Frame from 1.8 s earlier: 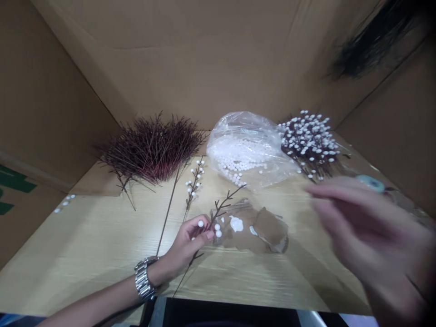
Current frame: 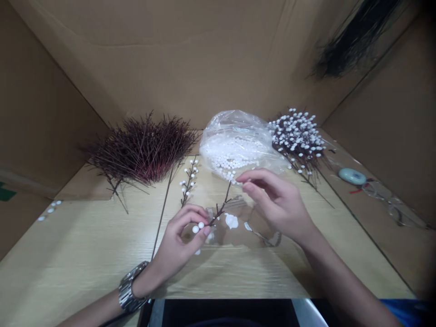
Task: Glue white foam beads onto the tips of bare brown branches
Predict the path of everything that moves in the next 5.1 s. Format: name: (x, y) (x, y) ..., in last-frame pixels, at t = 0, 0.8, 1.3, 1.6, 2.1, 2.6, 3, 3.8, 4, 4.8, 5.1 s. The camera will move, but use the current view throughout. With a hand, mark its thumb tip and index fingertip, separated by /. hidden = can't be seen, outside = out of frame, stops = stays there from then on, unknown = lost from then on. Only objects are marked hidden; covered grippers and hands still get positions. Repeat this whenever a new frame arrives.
brown branch with white beads: (210, 225) (204, 227) (205, 229) (205, 229) (205, 229) (206, 231) (206, 232) (206, 231) (205, 232) (194, 239) (196, 239)
white foam bead: hidden (217, 226) (215, 226) (214, 227) (213, 226) (213, 226) (213, 226) (212, 227) (212, 228) (207, 222) (208, 223)
left hand: (209, 227)/(208, 229) (207, 226)/(204, 231) (209, 228)/(206, 231) (210, 230)/(206, 234) (208, 229)/(206, 232) (210, 231)/(207, 234) (210, 232)/(207, 235) (209, 232)/(206, 235) (209, 232)/(206, 235) (206, 223)/(199, 232) (206, 224)/(199, 236)
right hand: (245, 184)/(240, 185) (218, 234)/(217, 225) (218, 235)/(215, 228) (216, 234)/(212, 227) (217, 234)/(212, 225) (217, 234)/(212, 225) (217, 233)/(212, 225) (216, 234)/(210, 224) (216, 235)/(210, 225) (265, 198)/(261, 197) (273, 204)/(272, 203)

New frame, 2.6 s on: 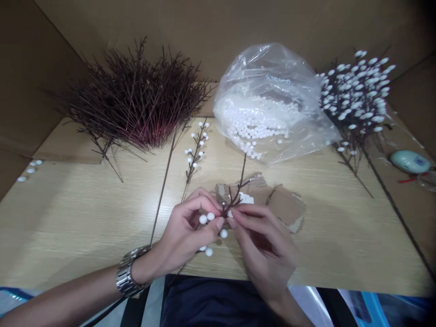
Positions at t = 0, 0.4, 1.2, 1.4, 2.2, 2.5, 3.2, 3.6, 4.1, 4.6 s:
brown branch with white beads: (219, 218) (219, 219) (219, 218) (218, 219) (204, 227) (205, 226) (203, 226) (205, 231) (214, 255) (318, 301)
white foam bead: (230, 213) (230, 214) (229, 215) (228, 216) (222, 206) (222, 208) (220, 206) (224, 214) (237, 245) hidden
left hand: (225, 219)/(222, 223) (225, 219)/(221, 224) (223, 219)/(220, 224) (223, 219)/(220, 223) (220, 209)/(210, 218) (219, 209)/(210, 222) (218, 207)/(209, 218) (221, 214)/(210, 226) (221, 228)/(222, 239) (208, 211)/(222, 201)
right hand: (234, 222)/(232, 216) (233, 221)/(231, 215) (232, 222)/(229, 214) (232, 222)/(229, 215) (322, 187)/(319, 184) (347, 200)/(345, 198) (276, 141)/(277, 142) (271, 158)/(259, 160) (272, 181)/(270, 184) (290, 182)/(293, 190)

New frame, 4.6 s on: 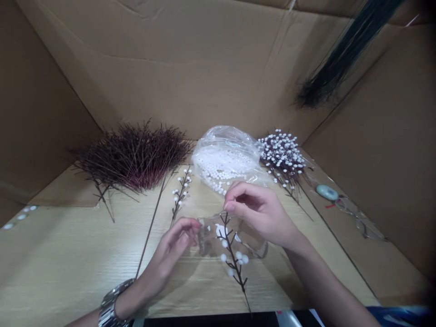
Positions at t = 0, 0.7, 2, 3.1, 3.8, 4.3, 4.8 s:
brown branch with white beads: (234, 259) (193, 265) (183, 259) (187, 256) (190, 254) (191, 264) (195, 262)
white foam bead: hidden hidden (198, 236) (199, 236) (200, 236) (203, 249) (206, 256)
left hand: (189, 233)/(200, 228) (198, 251)/(195, 255) (193, 240)/(186, 250) (198, 237)/(193, 246) (199, 237)/(193, 244) (201, 251)/(198, 254) (194, 237)/(204, 242)
right hand: (221, 204)/(226, 210) (190, 217)/(193, 220) (201, 241)/(195, 232) (201, 241)/(193, 233) (228, 183)/(225, 187) (211, 218)/(204, 212) (208, 217)/(204, 222)

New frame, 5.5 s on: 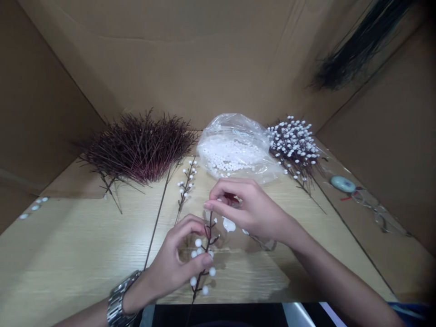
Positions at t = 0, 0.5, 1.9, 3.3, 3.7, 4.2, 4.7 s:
brown branch with white beads: (204, 256) (199, 257) (196, 254) (193, 256) stops
left hand: (212, 255)/(209, 240) (209, 236)/(202, 243) (205, 238)/(202, 241) (207, 235)/(197, 242) (206, 235)/(196, 241) (209, 239)/(197, 243) (209, 239)/(197, 242)
right hand: (205, 205)/(212, 211) (222, 197)/(220, 198) (213, 233)/(212, 227) (231, 172)/(226, 176) (233, 172)/(228, 174) (220, 228)/(221, 223) (214, 229)/(214, 222)

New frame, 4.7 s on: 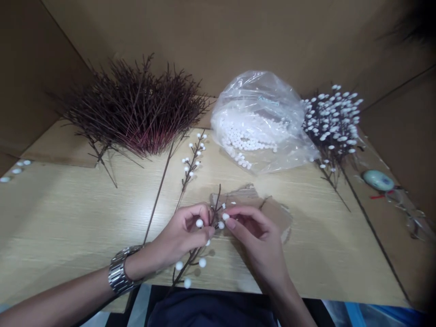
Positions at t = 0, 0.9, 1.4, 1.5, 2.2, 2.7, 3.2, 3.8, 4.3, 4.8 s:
brown branch with white beads: (196, 251) (194, 250) (199, 247) (199, 246) (198, 254) (206, 269) (226, 275) (218, 266) (214, 256) (214, 253)
white foam bead: (221, 224) (223, 225) (224, 225) (224, 225) (226, 230) (235, 249) hidden hidden hidden hidden
white foam bead: (225, 217) (220, 222) (221, 222) (220, 222) (222, 227) (229, 245) hidden hidden hidden hidden
left hand: (218, 230)/(203, 232) (218, 229)/(206, 230) (219, 227)/(206, 231) (219, 227)/(206, 231) (220, 233)/(207, 234) (226, 249)/(211, 246) (202, 211)/(223, 220) (221, 227)/(214, 232) (216, 218)/(209, 225) (214, 217)/(212, 222)
right hand: (225, 220)/(227, 213) (221, 226)/(221, 222) (268, 164)/(264, 166) (257, 157)/(250, 157) (254, 160)/(239, 160) (239, 210)/(237, 207) (241, 208)/(244, 210) (230, 208)/(224, 208) (223, 214)/(216, 207) (223, 214)/(215, 208)

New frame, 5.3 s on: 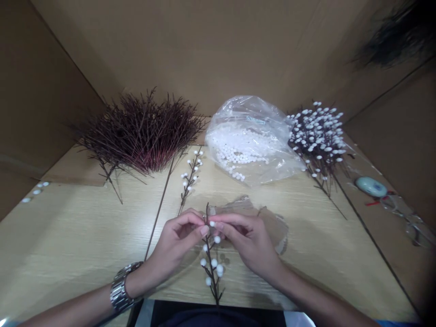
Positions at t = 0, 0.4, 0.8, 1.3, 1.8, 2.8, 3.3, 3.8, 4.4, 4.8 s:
brown branch with white beads: (210, 260) (211, 262) (210, 265) (210, 269) (212, 273) (201, 273) (196, 268) (193, 266) (193, 263) (193, 263)
white foam bead: (212, 223) (213, 225) (215, 227) (215, 231) (219, 239) (204, 238) (197, 231) (197, 229) stops
white foam bead: hidden hidden hidden (245, 186) hidden hidden (214, 219) (207, 225) stops
left hand: (209, 227)/(208, 233) (210, 229)/(206, 237) (210, 231)/(206, 238) (213, 235)/(207, 242) (215, 243)/(210, 248) (211, 241)/(207, 243) (209, 232)/(197, 241) (208, 232)/(197, 239) (208, 230)/(199, 236) (207, 229)/(200, 235)
right hand: (215, 225)/(209, 219) (244, 190)/(236, 185) (242, 174)/(236, 178) (244, 181)/(240, 186) (229, 220)/(219, 215) (209, 220)/(205, 222) (214, 223)/(209, 221) (213, 229)/(202, 224) (210, 228)/(201, 222) (209, 227)/(201, 221)

